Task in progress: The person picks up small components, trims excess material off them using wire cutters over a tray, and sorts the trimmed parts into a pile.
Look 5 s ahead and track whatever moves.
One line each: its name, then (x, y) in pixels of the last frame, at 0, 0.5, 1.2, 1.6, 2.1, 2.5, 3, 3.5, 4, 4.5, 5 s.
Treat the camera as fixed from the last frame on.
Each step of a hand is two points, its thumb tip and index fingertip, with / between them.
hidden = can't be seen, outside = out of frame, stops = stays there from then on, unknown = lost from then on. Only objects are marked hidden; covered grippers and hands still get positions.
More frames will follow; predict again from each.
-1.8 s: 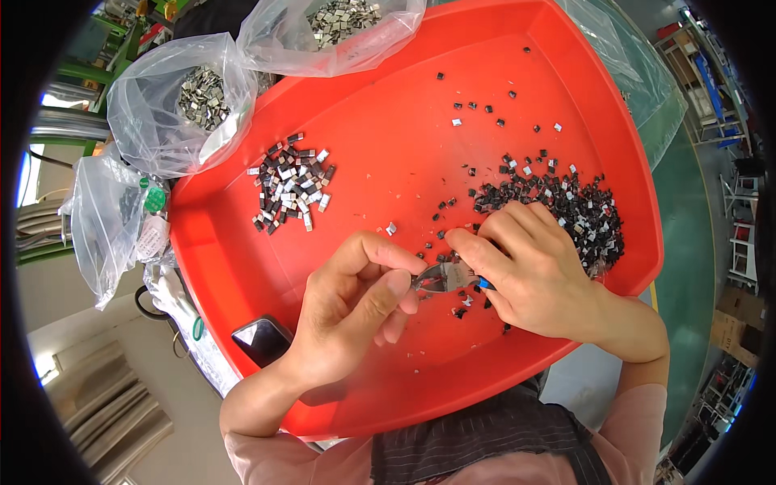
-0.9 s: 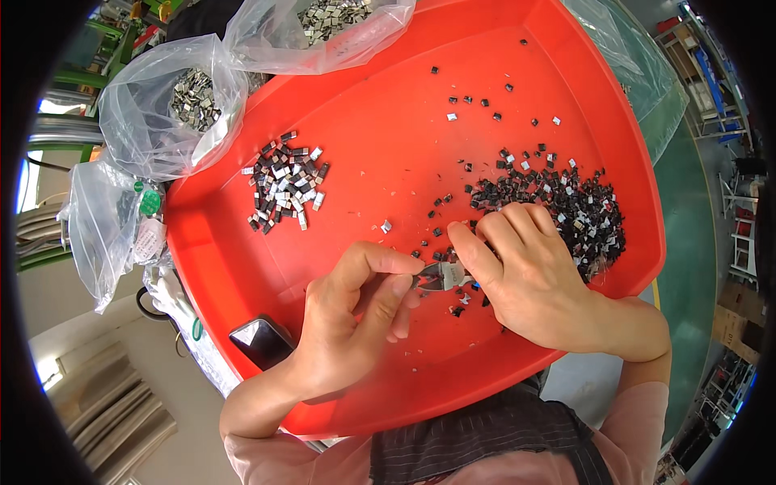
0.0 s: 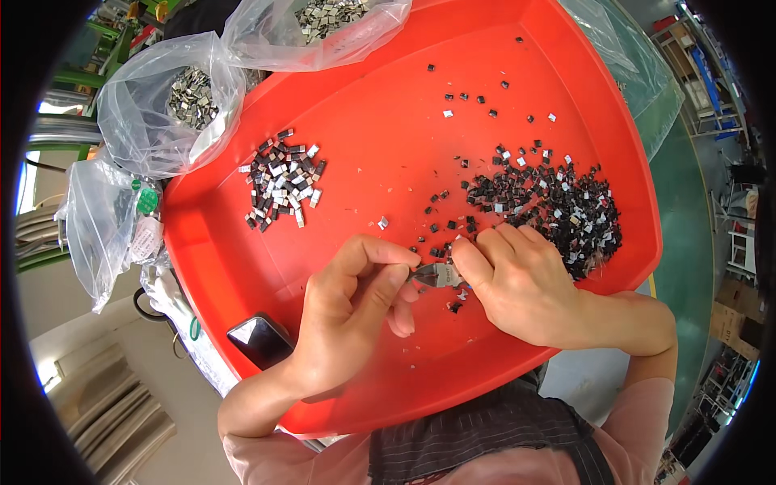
blue-handled wire cutters: (450, 275) (451, 268) (457, 271) (464, 248) (467, 255) (464, 259) (463, 271) (466, 284) (470, 283) (471, 281) (483, 264)
small black and silver component: (412, 270) (414, 267) (400, 261) (416, 300) (410, 258) (412, 261) (418, 265) (419, 272) (427, 273) (431, 266) hidden
left hand: (397, 270)/(409, 264) (400, 267)/(408, 256) (381, 269)/(397, 241) (395, 301)/(414, 276) (397, 274)/(407, 241) (402, 276)/(405, 244) (401, 278)/(411, 248) (403, 274)/(416, 243) (411, 280)/(427, 261) (410, 278)/(405, 270) (399, 280)/(412, 247)
right hand: (476, 275)/(472, 257) (470, 279)/(462, 256) (455, 288)/(459, 266) (453, 275)/(458, 247) (484, 266)/(466, 236) (487, 267)/(463, 236) (469, 291)/(470, 266) (455, 319)/(452, 301) (457, 316)/(461, 305) (454, 327)/(463, 315) (472, 310)/(475, 307)

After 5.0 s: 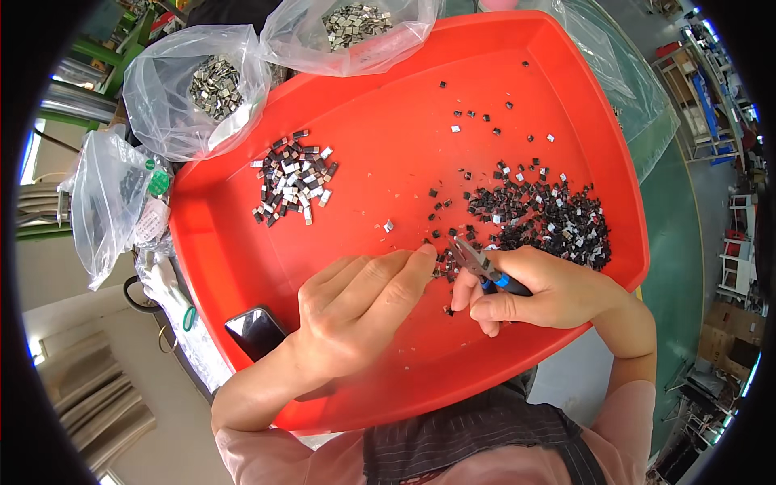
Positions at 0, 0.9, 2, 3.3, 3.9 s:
blue-handled wire cutters: (483, 267) (475, 264) (461, 286) (469, 258) (471, 251)
left hand: (403, 278)/(419, 246) (399, 275)/(414, 259) (309, 172)/(307, 161) (428, 258)/(419, 236) (431, 252)/(423, 237)
right hand: (471, 309)/(472, 308) (467, 283)/(465, 259) (459, 304)/(451, 275) (444, 281)/(439, 244) (446, 277)/(446, 237)

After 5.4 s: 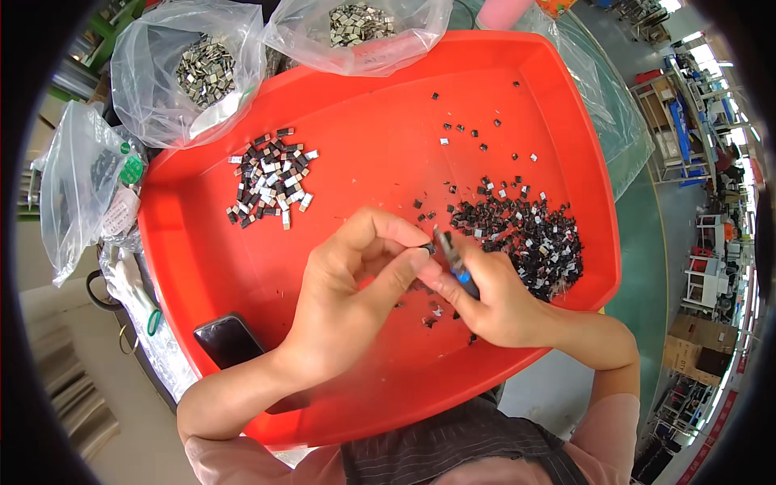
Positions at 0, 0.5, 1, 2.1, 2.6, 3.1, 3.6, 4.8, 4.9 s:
blue-handled wire cutters: (456, 263) (448, 276) (444, 276) (450, 278) (453, 294) (449, 301) (443, 299) (445, 283) (443, 283)
small black and silver component: (427, 249) (421, 247) (417, 249) (429, 259) (425, 277) (417, 290) (417, 289) (414, 281) (412, 281)
left hand: (418, 257)/(415, 248) (407, 246)/(411, 236) (402, 251)/(401, 235) (415, 258)/(413, 248) (413, 291)/(411, 272) (413, 299)/(406, 295) (409, 297)/(408, 294) (401, 286)/(415, 253) (398, 290)/(413, 259)
right hand: (428, 279)/(436, 265) (429, 302)/(429, 273) (426, 307)/(425, 285) (431, 314)/(433, 295) (436, 328)/(440, 310) (439, 335)/(434, 311) (435, 333)/(440, 308) (449, 300)/(448, 277) (450, 299)/(446, 275)

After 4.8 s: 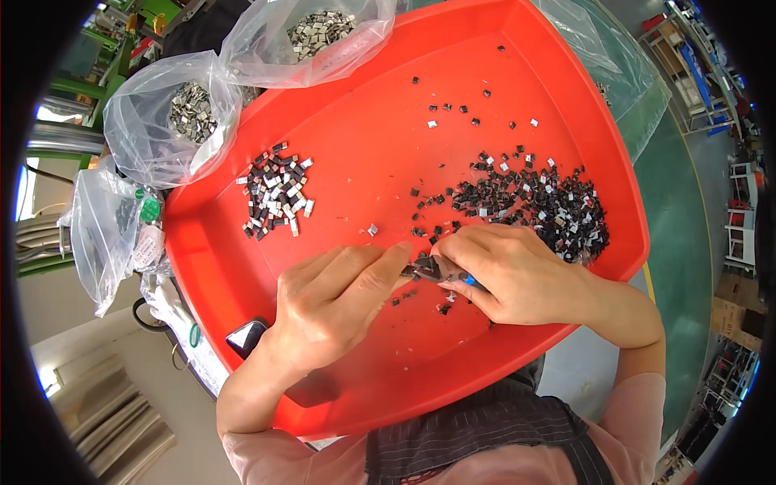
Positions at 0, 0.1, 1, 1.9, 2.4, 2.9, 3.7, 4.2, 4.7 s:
left hand: (399, 277)/(401, 244) (395, 282)/(401, 250) (383, 278)/(401, 258) (392, 274)/(409, 259) (391, 273)/(401, 254) (388, 266)/(401, 252) (391, 267)/(404, 256) (385, 260)/(396, 254) (389, 260)/(404, 246)
right hand: (456, 286)/(450, 263) (458, 285)/(448, 261) (480, 261)/(450, 241) (475, 260)/(453, 233) (469, 249)/(457, 222) (467, 251)/(462, 235) (467, 254)/(460, 235) (472, 251)/(450, 226) (458, 274)/(449, 252)

